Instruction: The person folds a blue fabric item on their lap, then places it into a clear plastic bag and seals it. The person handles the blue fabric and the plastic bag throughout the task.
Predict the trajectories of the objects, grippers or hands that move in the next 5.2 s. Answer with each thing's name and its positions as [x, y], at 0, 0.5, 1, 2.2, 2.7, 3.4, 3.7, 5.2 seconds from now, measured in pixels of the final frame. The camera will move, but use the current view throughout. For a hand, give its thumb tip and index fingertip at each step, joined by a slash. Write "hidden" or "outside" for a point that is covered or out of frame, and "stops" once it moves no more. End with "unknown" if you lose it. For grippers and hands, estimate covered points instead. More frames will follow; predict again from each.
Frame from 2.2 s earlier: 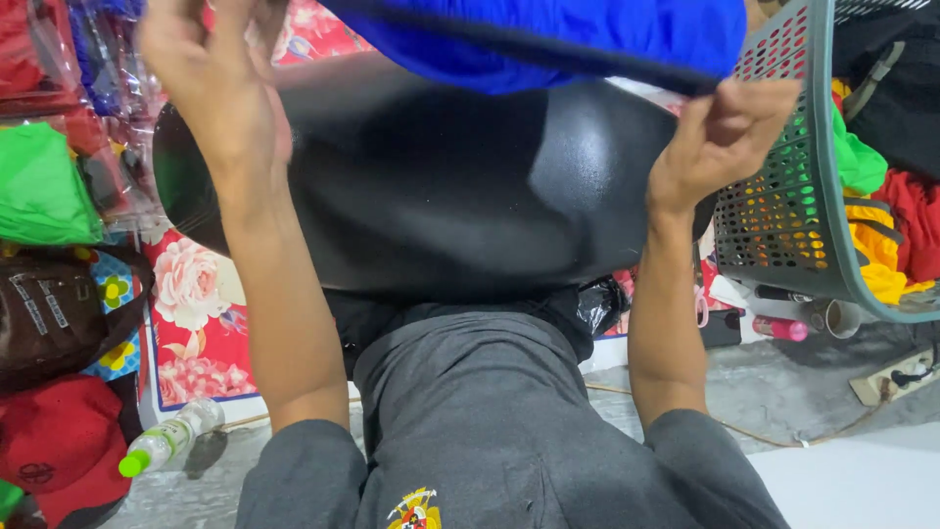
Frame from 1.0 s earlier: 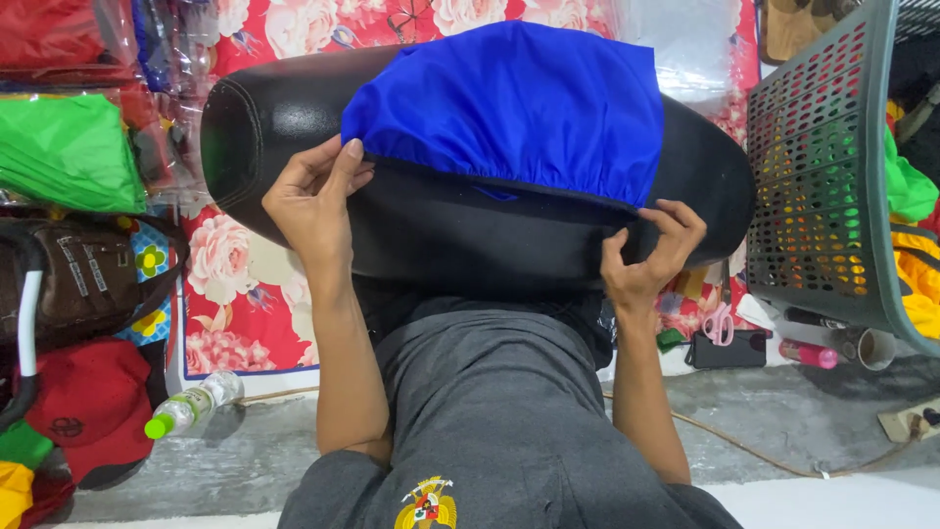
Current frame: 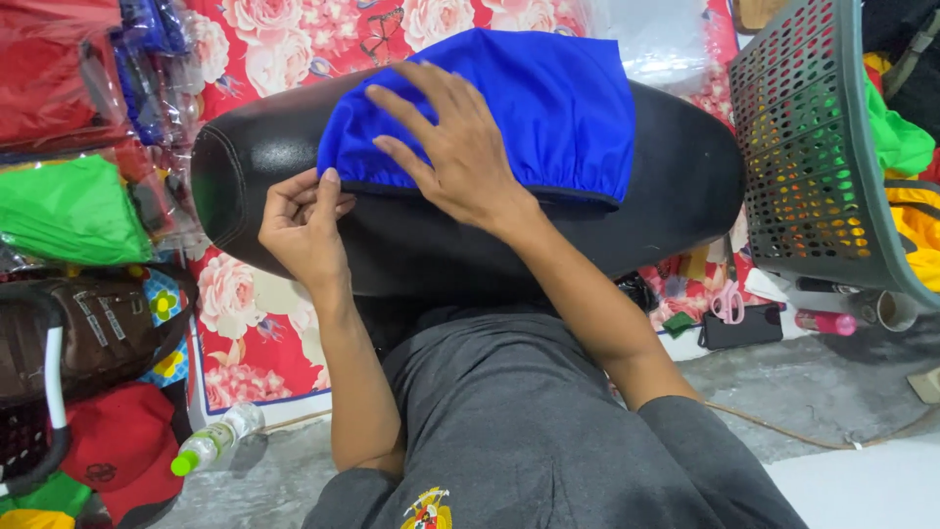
blue fabric cover with black elastic edge: [507, 115] [508, 115] [502, 117] [440, 151] [450, 176] [455, 184] [456, 178] [458, 175]
left hand: [327, 176]/[316, 177] [335, 171]/[319, 171] [340, 167]/[320, 172] [416, 216]/[431, 239] [407, 283]/[377, 252] [462, 303]/[471, 290] [467, 276]/[451, 253] [433, 250]/[441, 223]
right hand: [378, 152]/[364, 102] [363, 175]/[359, 93] [370, 182]/[360, 158] [407, 291]/[392, 291] [515, 309]/[504, 308] [555, 292]/[554, 278] [550, 223]/[546, 218] [533, 216]/[526, 211]

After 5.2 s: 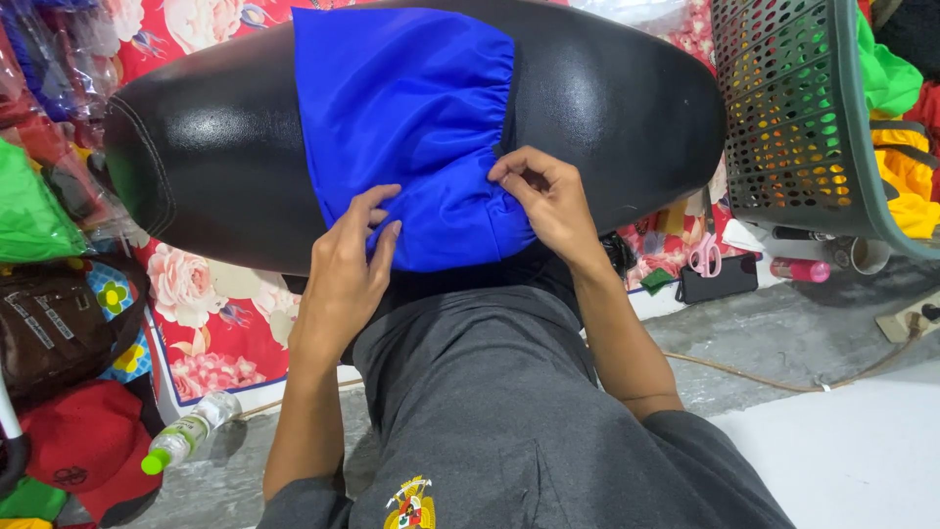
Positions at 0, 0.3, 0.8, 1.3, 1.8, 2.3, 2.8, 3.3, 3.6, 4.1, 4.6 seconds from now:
blue fabric cover with black elastic edge: [414, 140] [411, 137] [408, 138] [424, 160] [473, 173] [473, 171] [473, 171] [459, 175] [464, 171] [478, 176] [471, 172]
left hand: [393, 224]/[398, 194] [416, 272]/[421, 233] [387, 245]/[404, 233] [412, 249]/[415, 243] [430, 157]/[413, 153] [418, 148]/[408, 143] [408, 143]/[406, 141] [376, 130]/[358, 79] [382, 129]/[368, 126] [416, 159]/[416, 193] [420, 144]/[422, 122]
right hand: [501, 180]/[492, 175] [507, 184]/[492, 171] [509, 257]/[479, 175] [533, 243]/[515, 221] [554, 116]/[551, 145] [568, 113]/[565, 144] [576, 110]/[568, 143] [564, 119]/[557, 123] [584, 111]/[575, 118] [618, 144]/[604, 144] [577, 141]/[576, 116]

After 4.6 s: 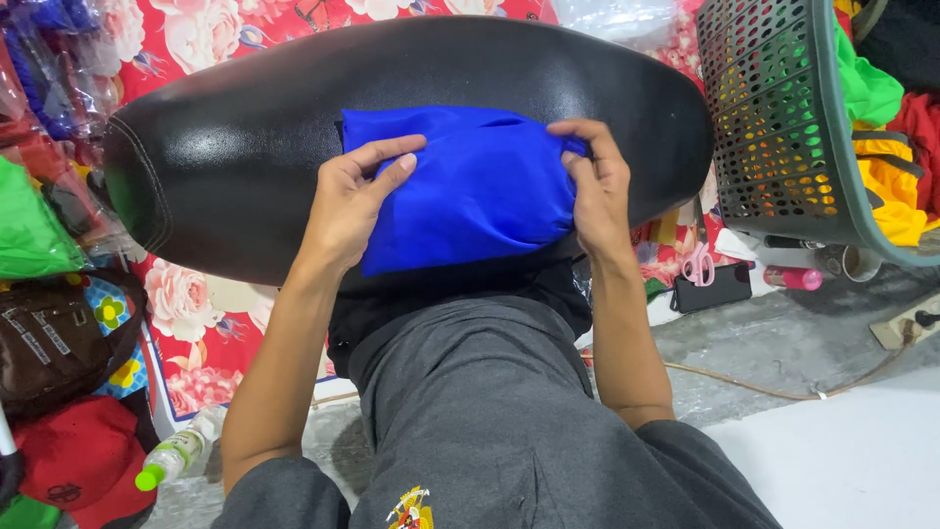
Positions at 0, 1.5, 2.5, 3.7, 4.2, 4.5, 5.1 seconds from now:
blue fabric cover with black elastic edge: [463, 187] [447, 175] [444, 179] stops
left hand: [412, 162]/[414, 140] [405, 129]/[390, 131] [395, 134]/[391, 117] [389, 152]/[374, 116] [382, 152]/[365, 140] stops
right hand: [564, 156]/[562, 132] [505, 126]/[507, 125] [510, 141]/[504, 131] [509, 127]/[518, 105] [526, 158]/[532, 117] [528, 149]/[536, 125] [529, 141]/[528, 125]

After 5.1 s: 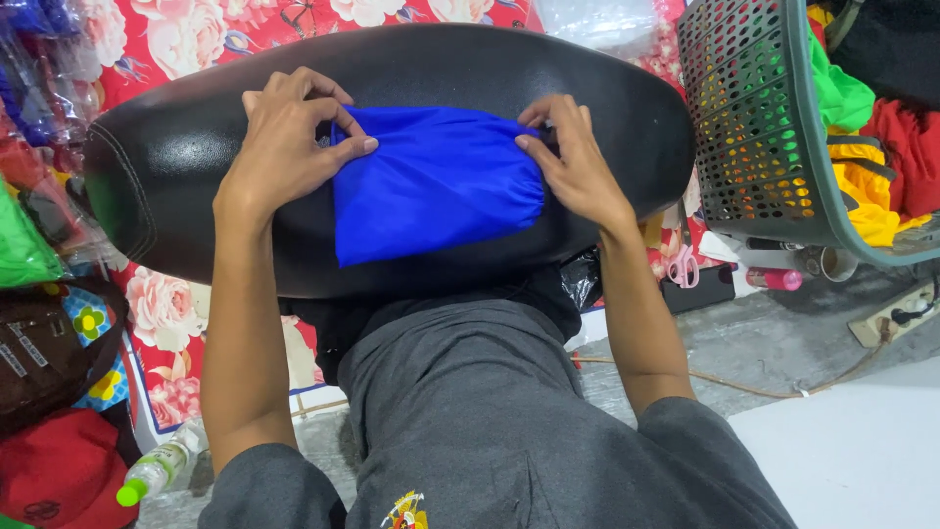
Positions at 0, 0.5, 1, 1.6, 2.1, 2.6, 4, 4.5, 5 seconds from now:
blue fabric cover with black elastic edge: [436, 182] [441, 186] [446, 164] [460, 126] [459, 127] [456, 132] [450, 164] [451, 168] [450, 153]
left hand: [372, 147]/[354, 141] [370, 156]/[356, 123] [377, 131]/[374, 95] [357, 145]/[374, 112] [468, 246]/[466, 216] [456, 215]/[446, 208] [439, 236]/[435, 226] [437, 236]/[433, 231] [421, 238]/[427, 234]
right hand: [521, 142]/[520, 127] [526, 162]/[526, 135] [553, 161]/[563, 139] [486, 224]/[478, 214] [447, 225]/[448, 191] [477, 247]/[480, 177] [467, 85]/[474, 55] [413, 53]/[421, 57] [445, 22]/[448, 29]

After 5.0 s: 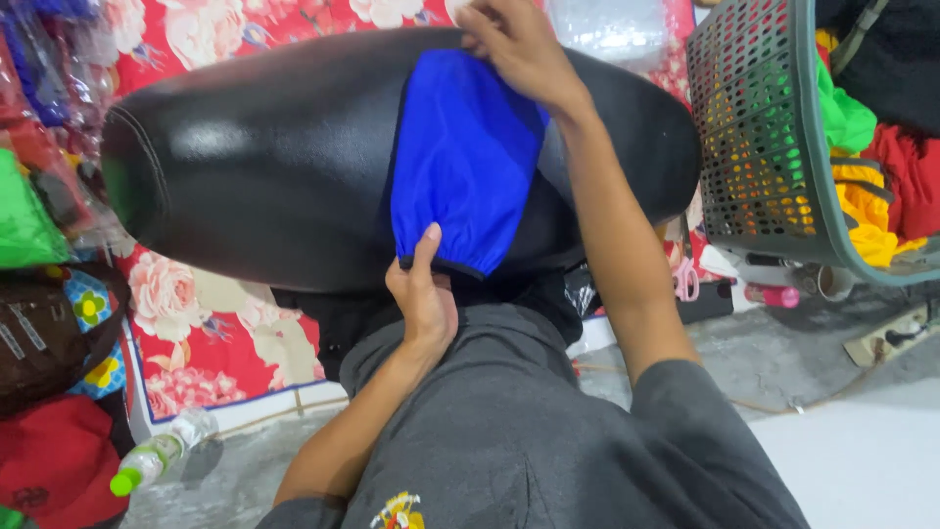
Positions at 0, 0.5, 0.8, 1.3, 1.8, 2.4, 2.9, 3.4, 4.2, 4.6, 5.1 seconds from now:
blue fabric cover with black elastic edge: [464, 159] [473, 160] [504, 142] [518, 131] [528, 130] [519, 127] [515, 124] [513, 134] [531, 137] [530, 132] [522, 176]
left hand: [432, 241]/[438, 237] [446, 227]/[446, 231] [492, 214]/[487, 211] [518, 226]/[513, 216] [531, 231]/[503, 225] [502, 57]/[484, 21] [483, 55]/[481, 49] [473, 68]/[472, 63] [489, 72]/[482, 68] [491, 71]/[482, 72] [470, 49]/[464, 50]
right hand: [466, 30]/[467, 37] [575, 155]/[580, 170] [546, 227]/[587, 204] [581, 198]/[620, 186] [584, 208]/[620, 180] [507, 182]/[548, 114] [501, 186]/[538, 118] [480, 187]/[498, 115] [480, 193]/[500, 127] [481, 192]/[506, 128] [611, 115]/[609, 90]

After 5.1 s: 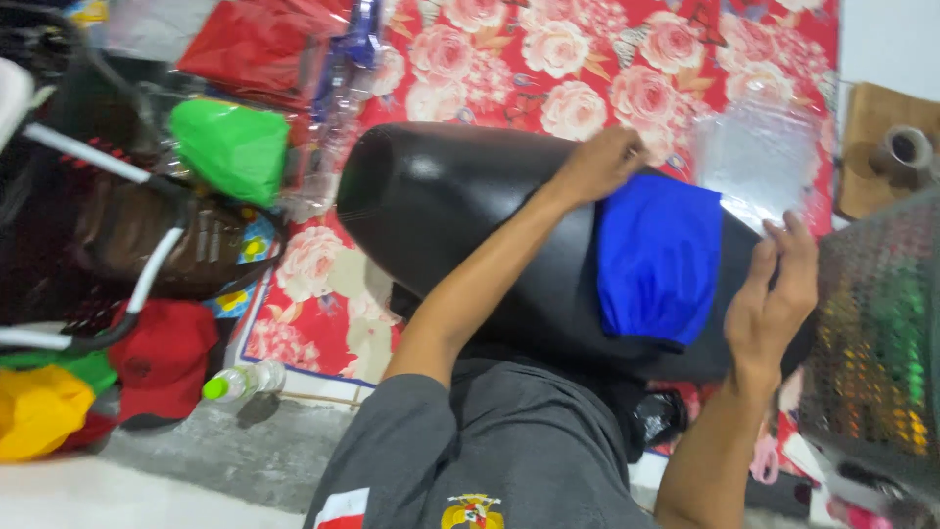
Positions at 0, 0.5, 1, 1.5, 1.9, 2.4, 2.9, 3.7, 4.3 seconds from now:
clear plastic bag: [756, 162] [756, 162] [756, 162] [756, 162] [756, 162] [756, 162] [756, 162] [735, 159] [735, 122]
left hand: [640, 156]/[632, 155] [607, 154]/[583, 140] [608, 161]/[586, 145] [584, 139]/[567, 137] [600, 136]/[592, 134] [609, 133]/[602, 132] [608, 136]/[602, 131] [606, 138]/[600, 130] [605, 146]/[598, 138]
right hand: [761, 245]/[763, 225] [776, 206]/[778, 202] [755, 207]/[755, 200] [748, 225]/[745, 216] [712, 220]/[728, 213] [738, 216]/[747, 217] [750, 233]/[785, 241] [795, 186]/[809, 180] [767, 126]/[773, 124]

